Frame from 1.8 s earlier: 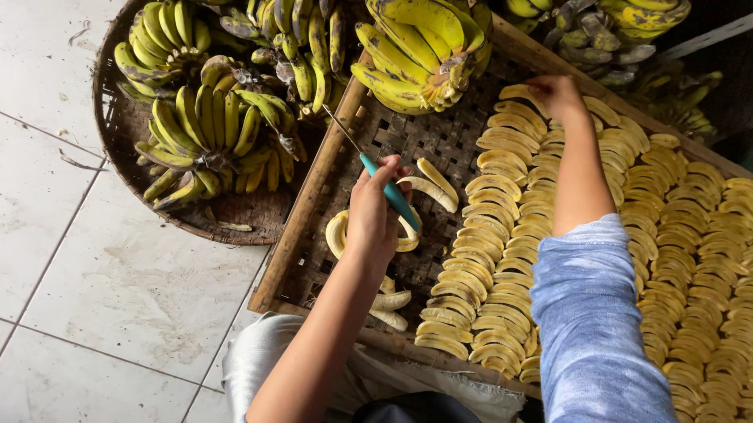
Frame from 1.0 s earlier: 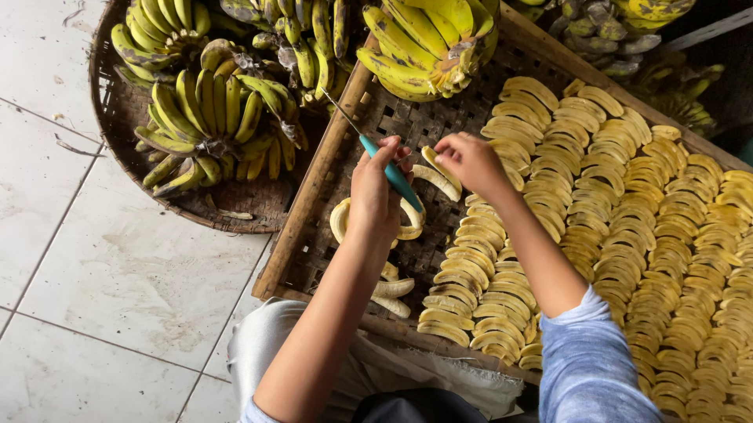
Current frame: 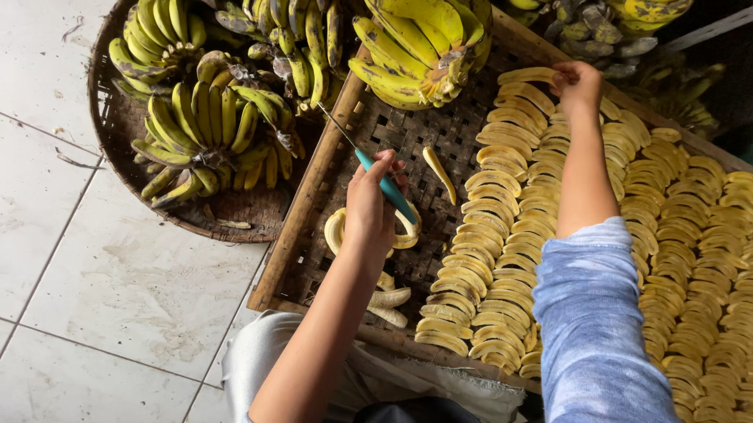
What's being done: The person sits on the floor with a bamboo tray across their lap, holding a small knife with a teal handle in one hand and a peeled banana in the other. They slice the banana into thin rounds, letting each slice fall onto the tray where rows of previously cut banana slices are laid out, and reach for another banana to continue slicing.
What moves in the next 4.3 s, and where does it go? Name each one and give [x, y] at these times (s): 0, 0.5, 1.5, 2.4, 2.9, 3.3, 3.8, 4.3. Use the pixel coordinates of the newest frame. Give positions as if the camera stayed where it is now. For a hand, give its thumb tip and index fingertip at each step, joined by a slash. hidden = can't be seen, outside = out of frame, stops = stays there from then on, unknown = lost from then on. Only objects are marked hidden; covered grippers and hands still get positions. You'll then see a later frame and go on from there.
small knife with teal handle: [367, 161] [364, 161] [366, 165] [366, 168] [367, 167] [366, 161] [359, 154] [358, 181]
narrow banana slice: [440, 173] [440, 173] [537, 57] [548, 70] [538, 66] [549, 75] stops
left hand: [385, 157]/[389, 156] [383, 157]/[387, 156] [385, 162]/[388, 161] [385, 164]/[389, 164] [387, 163]/[390, 163] [385, 156]/[388, 156] [380, 148]/[385, 149] [383, 173]/[386, 176]
right hand: [552, 60]/[550, 52] [567, 74]/[561, 57] [522, 62]/[530, 38] [568, 62]/[568, 62] [555, 60]/[546, 53] [533, 103]/[535, 88] [373, 308]/[380, 275] [383, 293]/[390, 280]

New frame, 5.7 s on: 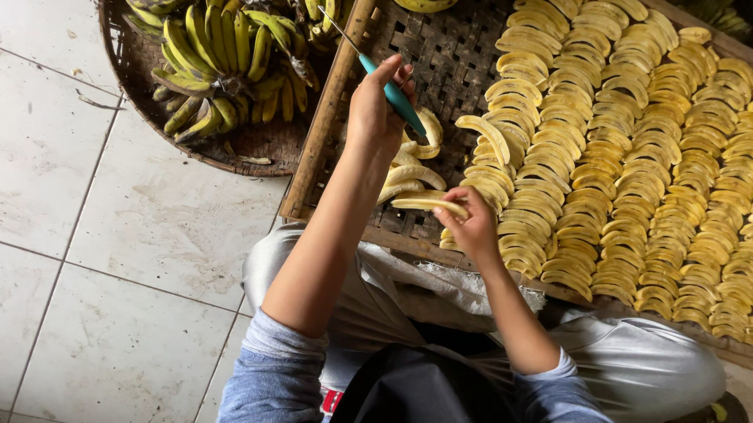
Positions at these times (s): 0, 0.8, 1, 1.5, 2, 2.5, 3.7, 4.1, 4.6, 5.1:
small knife with teal handle: [369, 67] [367, 63] [364, 62] [360, 58] [361, 56] [361, 53] [360, 48] [360, 47] [361, 47] [368, 44]
long banana slice: [428, 204] [403, 226] stops
curved banana slice: [421, 195] [421, 195] [416, 197] [403, 208] stops
curved banana slice: [416, 174] [416, 174] [416, 174] [416, 174] [416, 174] [416, 174] [416, 174] [403, 177] [391, 181] [421, 185]
left hand: [393, 58]/[398, 61] [391, 54]/[398, 58] [389, 51]/[395, 55] [385, 50]/[391, 54] [387, 47]/[392, 52] [386, 45]/[393, 49] [385, 39]/[390, 43] [385, 38]/[392, 42] [386, 36]/[390, 39] [393, 34]/[401, 35]
right hand: [436, 210]/[443, 202] [421, 218]/[416, 211] [424, 203]/[432, 190] [417, 216]/[420, 208] [420, 199]/[418, 193] [392, 181]/[391, 172] [401, 183]/[410, 169] [408, 184]/[415, 172] [401, 187]/[407, 180] [429, 196]/[433, 180]

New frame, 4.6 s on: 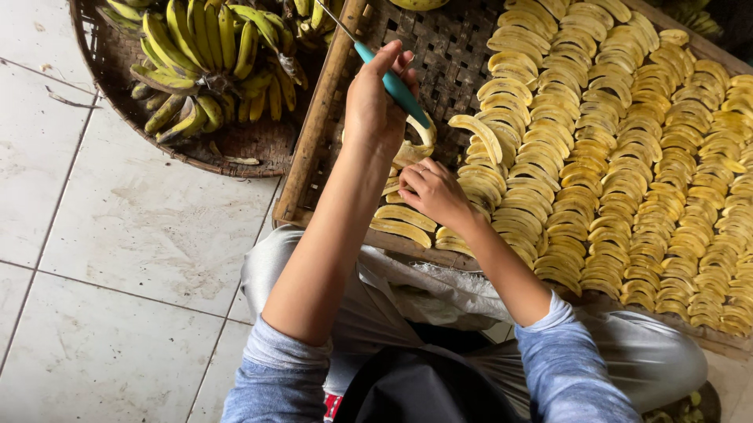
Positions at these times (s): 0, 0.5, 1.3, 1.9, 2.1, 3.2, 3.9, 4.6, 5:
small knife with teal handle: [366, 55] [372, 52] [368, 51] [368, 57] [369, 56] [373, 53] [368, 53] [349, 46] [354, 48]
curved banana slice: [393, 186] [421, 189] stops
curved banana slice: [408, 154] [408, 154] [410, 160] [423, 173] [425, 175] hidden [422, 176] stops
left hand: [391, 45]/[395, 47] [399, 43]/[405, 44] [393, 42]/[398, 45] [392, 50]/[398, 51] [394, 47]/[398, 48] [396, 45]/[405, 46] [394, 42]/[399, 44] [375, 34]/[383, 34] [381, 35]/[386, 35]
right hand: [401, 192]/[407, 184] [429, 200]/[432, 184] [420, 165]/[418, 142] [437, 180]/[437, 171] [440, 178]/[437, 170] [390, 163]/[385, 152] [407, 152]/[408, 119] [366, 156]/[373, 123] [381, 157]/[382, 123]

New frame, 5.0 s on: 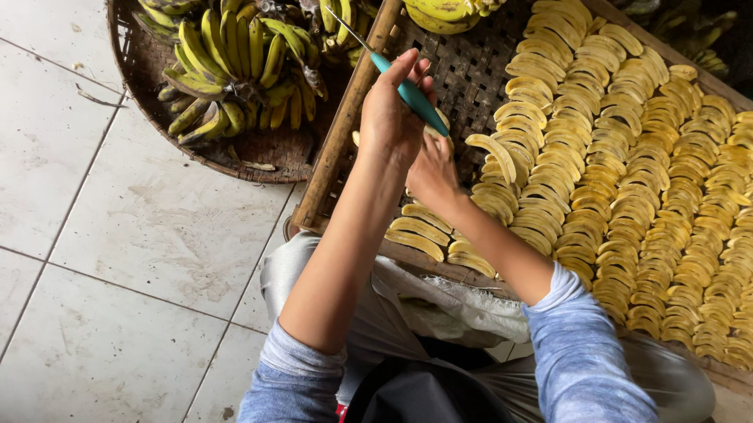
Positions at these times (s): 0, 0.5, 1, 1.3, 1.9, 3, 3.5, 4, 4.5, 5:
pale arched banana slice: [497, 150] [497, 150] [497, 150] [497, 150] [497, 150] [478, 139] [491, 149] [448, 163] stops
curved banana slice: hidden hidden hidden [464, 151] [435, 165] [444, 176] stops
right hand: [397, 170]/[399, 137] [421, 148]/[429, 128] [411, 129]/[416, 120] [472, 120]/[474, 107] [429, 166]/[423, 160] [483, 131]/[482, 126] [494, 165]/[501, 155] [462, 168]/[463, 164] [423, 143]/[431, 117] [475, 85]/[479, 62]

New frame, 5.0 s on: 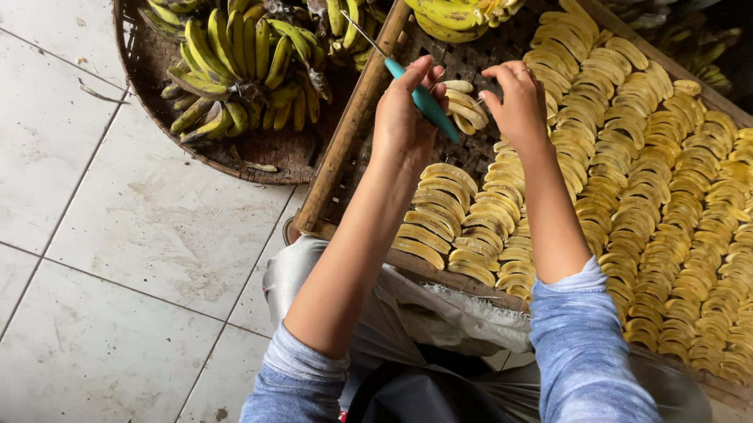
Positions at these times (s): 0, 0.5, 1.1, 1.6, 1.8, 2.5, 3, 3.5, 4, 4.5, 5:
short banana slice: [464, 113] [456, 107] [461, 161] [460, 164] [460, 164] [460, 164] [460, 164] [460, 164] hidden hidden hidden
short banana slice: hidden hidden [460, 122] [460, 122] [461, 123] [475, 150] [465, 150] stops
short banana slice: hidden hidden hidden hidden hidden [463, 124] [463, 124] [463, 124] [469, 118] [475, 111] [482, 137]
right hand: [479, 95]/[484, 72] [450, 94]/[451, 77] [463, 158]/[462, 151] [469, 161]/[471, 158] [469, 130]/[473, 124] [475, 152]/[478, 145] [480, 156]/[478, 144] [460, 139]/[459, 130] [441, 65]/[411, 68] [465, 116]/[472, 105] [511, 127]/[485, 113]

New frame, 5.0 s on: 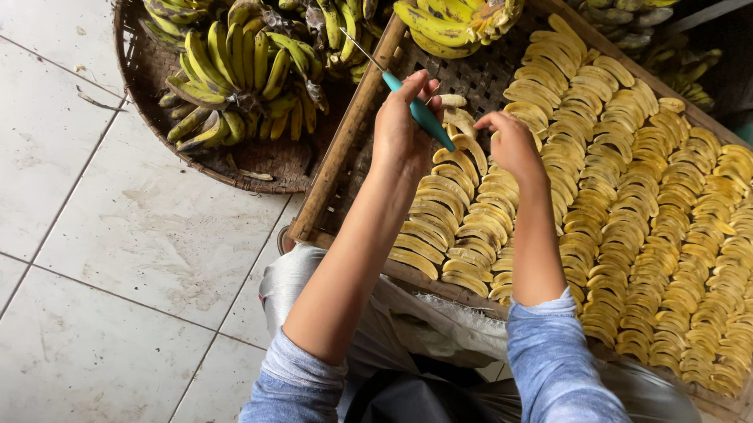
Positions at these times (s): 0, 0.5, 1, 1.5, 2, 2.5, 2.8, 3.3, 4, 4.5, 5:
short banana slice: [471, 148] [471, 148] [476, 152] [456, 125] [468, 151] [471, 151] [471, 151] [471, 151] [471, 151] hidden hidden
pale banana piece: [461, 120] [451, 102] [458, 85] [458, 85] [458, 85] [446, 81] [451, 82] [458, 84] [473, 85] [473, 85] [475, 95]
right hand: [501, 138]/[476, 124] [448, 112]/[443, 81] [447, 127]/[472, 118] [455, 102]/[469, 92] [466, 147]/[467, 138] [443, 90]/[436, 62] [447, 73]/[438, 47] [451, 91]/[453, 61] [475, 108]/[468, 102] [459, 124]/[464, 120] [445, 86]/[461, 70]

